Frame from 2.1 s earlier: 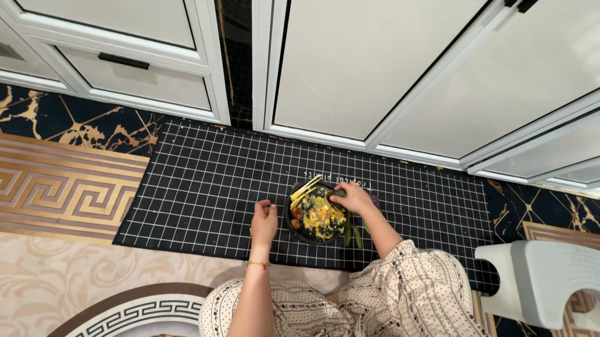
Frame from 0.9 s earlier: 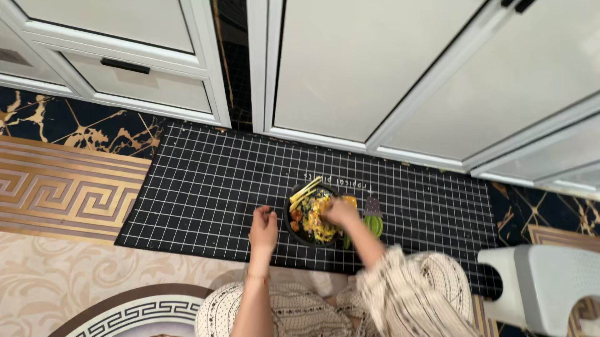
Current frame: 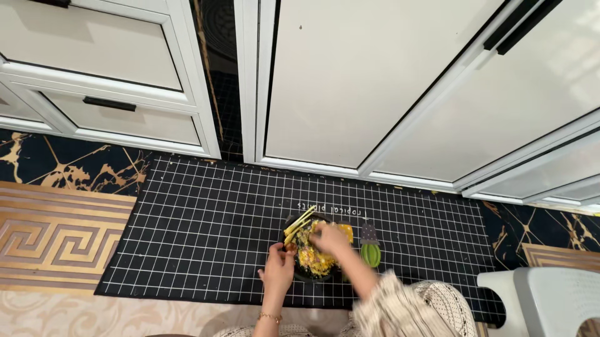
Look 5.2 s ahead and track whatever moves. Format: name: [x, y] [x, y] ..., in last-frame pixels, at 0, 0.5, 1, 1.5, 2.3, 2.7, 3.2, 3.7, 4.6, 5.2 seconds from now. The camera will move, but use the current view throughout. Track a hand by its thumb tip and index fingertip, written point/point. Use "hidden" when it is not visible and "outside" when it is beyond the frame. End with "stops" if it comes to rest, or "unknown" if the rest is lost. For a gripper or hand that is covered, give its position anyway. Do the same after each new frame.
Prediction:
dark stone pestle: [317, 235] [316, 237] [313, 244] [314, 235] [320, 212] [312, 234] [318, 232] [315, 250] [320, 250] [320, 237]
right hand: [309, 239]/[318, 230] [311, 241]/[316, 230] [311, 251]/[315, 237] [308, 242]/[315, 235] [312, 217]/[318, 215] [307, 237]/[316, 228] [311, 236]/[320, 228] [309, 261]/[316, 252] [315, 260]/[319, 247] [314, 240]/[321, 230]

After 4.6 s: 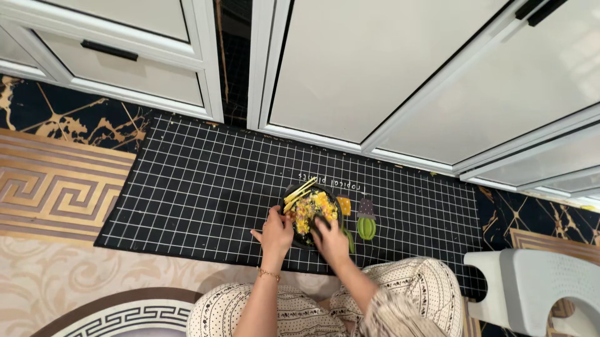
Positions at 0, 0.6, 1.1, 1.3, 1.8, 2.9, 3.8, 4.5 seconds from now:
dark stone pestle: [319, 224] [319, 212] [313, 196] [311, 216] [320, 203] [319, 201] [309, 212] [312, 223]
left hand: [289, 217]/[279, 207] [288, 220]/[279, 209] [290, 219]/[280, 209] [291, 218]/[282, 208] [288, 221]/[278, 210] [284, 221]/[273, 211] [286, 224]/[277, 214] [304, 188]/[305, 188]
right hand: [313, 233]/[318, 221] [313, 214]/[321, 205] [310, 205]/[318, 200] [303, 219]/[315, 209] [311, 205]/[318, 202] [311, 206]/[320, 202] [305, 219]/[311, 210] [308, 229]/[315, 216]

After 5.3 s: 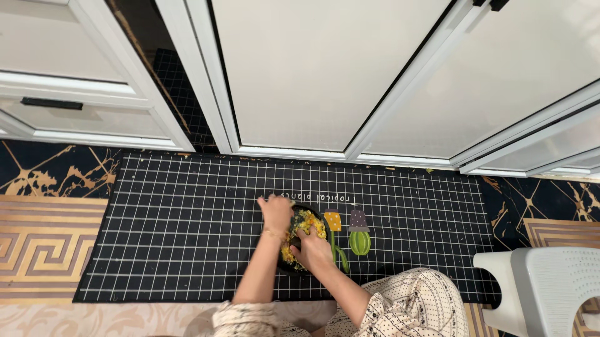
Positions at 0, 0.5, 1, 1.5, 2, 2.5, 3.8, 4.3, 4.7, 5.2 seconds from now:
dark stone pestle: [296, 242] [323, 233] [315, 240] [312, 235] [302, 248] [306, 237] [298, 233] [306, 215] [279, 208] [275, 220]
bunch of lemongrass stalks: hidden [286, 243] [290, 253] [294, 253] [293, 258] [298, 253] [300, 254] [295, 250] [254, 241] [251, 233]
left hand: [288, 210]/[286, 210] [267, 236]/[268, 236] [278, 264]/[276, 266] [286, 265]/[287, 265] [289, 269]/[289, 269] [293, 273]/[294, 272] [295, 271]/[299, 273] [297, 267]/[301, 273] [251, 260]/[255, 260] [250, 248]/[253, 251]
right hand: [293, 248]/[301, 232] [319, 237]/[324, 230] [312, 247]/[316, 231] [306, 241]/[311, 225] [299, 257]/[298, 241] [300, 243]/[300, 227] [294, 243]/[294, 227] [302, 219]/[304, 208] [280, 215]/[283, 205] [280, 231]/[273, 218]

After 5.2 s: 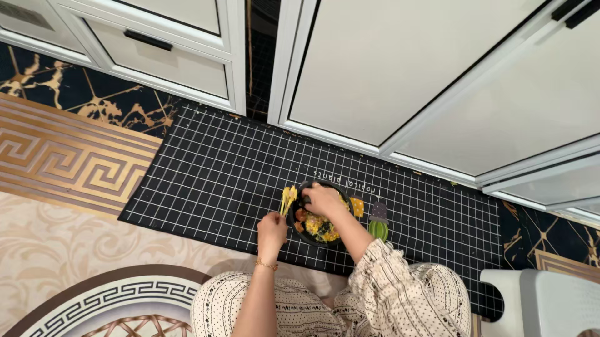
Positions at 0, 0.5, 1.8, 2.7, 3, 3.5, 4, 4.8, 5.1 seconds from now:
dark stone pestle: [307, 197] [307, 225] [319, 209] [315, 211] [310, 214] [314, 222] [321, 203] [325, 192] [318, 210]
bunch of lemongrass stalks: [287, 201] [290, 200] [293, 204] [296, 204] [296, 202] [295, 201] [295, 210] [294, 210] [299, 208]
left hand: [283, 214]/[285, 219] [283, 214]/[283, 217] [285, 216]/[285, 218] [294, 220]/[293, 224] [294, 218]/[294, 223] [292, 216]/[294, 220] [285, 231]/[284, 232] [285, 229]/[280, 230] [290, 229]/[285, 228]
right hand: [309, 207]/[304, 195] [316, 236]/[306, 226] [316, 214]/[320, 202] [308, 216]/[312, 206] [308, 221]/[308, 209] [313, 236]/[310, 225] [320, 211]/[321, 199] [320, 201]/[326, 191] [312, 220]/[317, 208]

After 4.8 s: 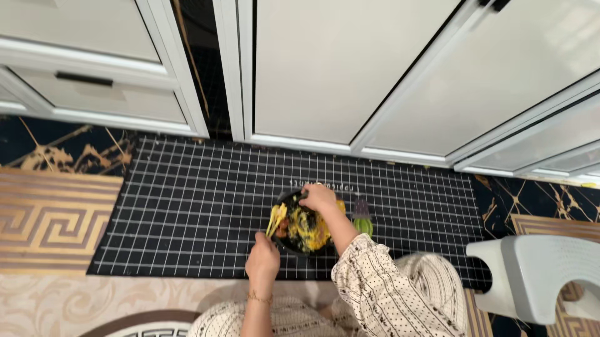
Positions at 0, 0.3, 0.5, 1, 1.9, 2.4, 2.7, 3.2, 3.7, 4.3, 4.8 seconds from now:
dark stone pestle: [304, 195] [300, 214] [304, 216] [300, 222] [319, 209] [314, 216] [309, 215] [316, 232] [304, 221] [321, 202] [310, 211]
right hand: [301, 204]/[305, 193] [296, 225]/[299, 212] [300, 223]/[307, 213] [299, 228]/[307, 215] [315, 211]/[320, 203] [310, 219]/[314, 209] [305, 220]/[313, 214] [309, 237]/[316, 225] [300, 230]/[303, 212] [315, 208]/[318, 198] [303, 214]/[308, 204]

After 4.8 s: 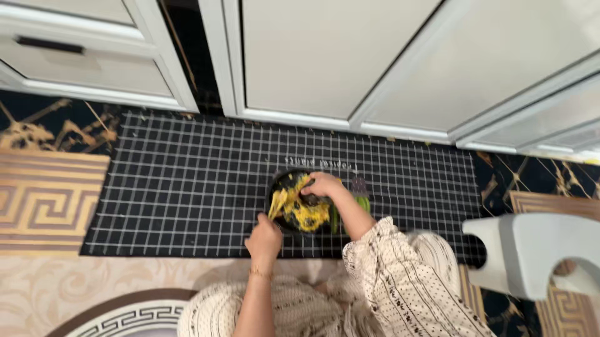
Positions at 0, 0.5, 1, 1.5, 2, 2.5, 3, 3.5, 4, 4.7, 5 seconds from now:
dark stone pestle: [307, 188] [296, 189] [300, 193] [297, 184] [300, 201] [299, 186] [295, 182] [296, 189] [312, 218] [302, 187] [300, 191]
bunch of lemongrass stalks: [277, 204] [275, 195] [275, 194] [276, 184] [273, 188] [277, 191] [274, 188] [269, 184] [273, 187] stops
left hand: [270, 220]/[267, 222] [272, 215]/[268, 217] [271, 215]/[270, 216] [273, 207]/[271, 210] [272, 210]/[272, 210] [273, 213]/[274, 215] [271, 210]/[272, 212] [270, 209]/[271, 211] [270, 210]/[271, 212] stops
right hand: [300, 191]/[305, 181] [293, 197]/[296, 188] [294, 200]/[301, 189] [291, 187]/[296, 186] [296, 205]/[304, 194] [292, 190]/[301, 184] [290, 191]/[298, 180] [295, 200]/[300, 187] [309, 233]/[305, 219] [298, 197]/[304, 188] [296, 198]/[303, 184]

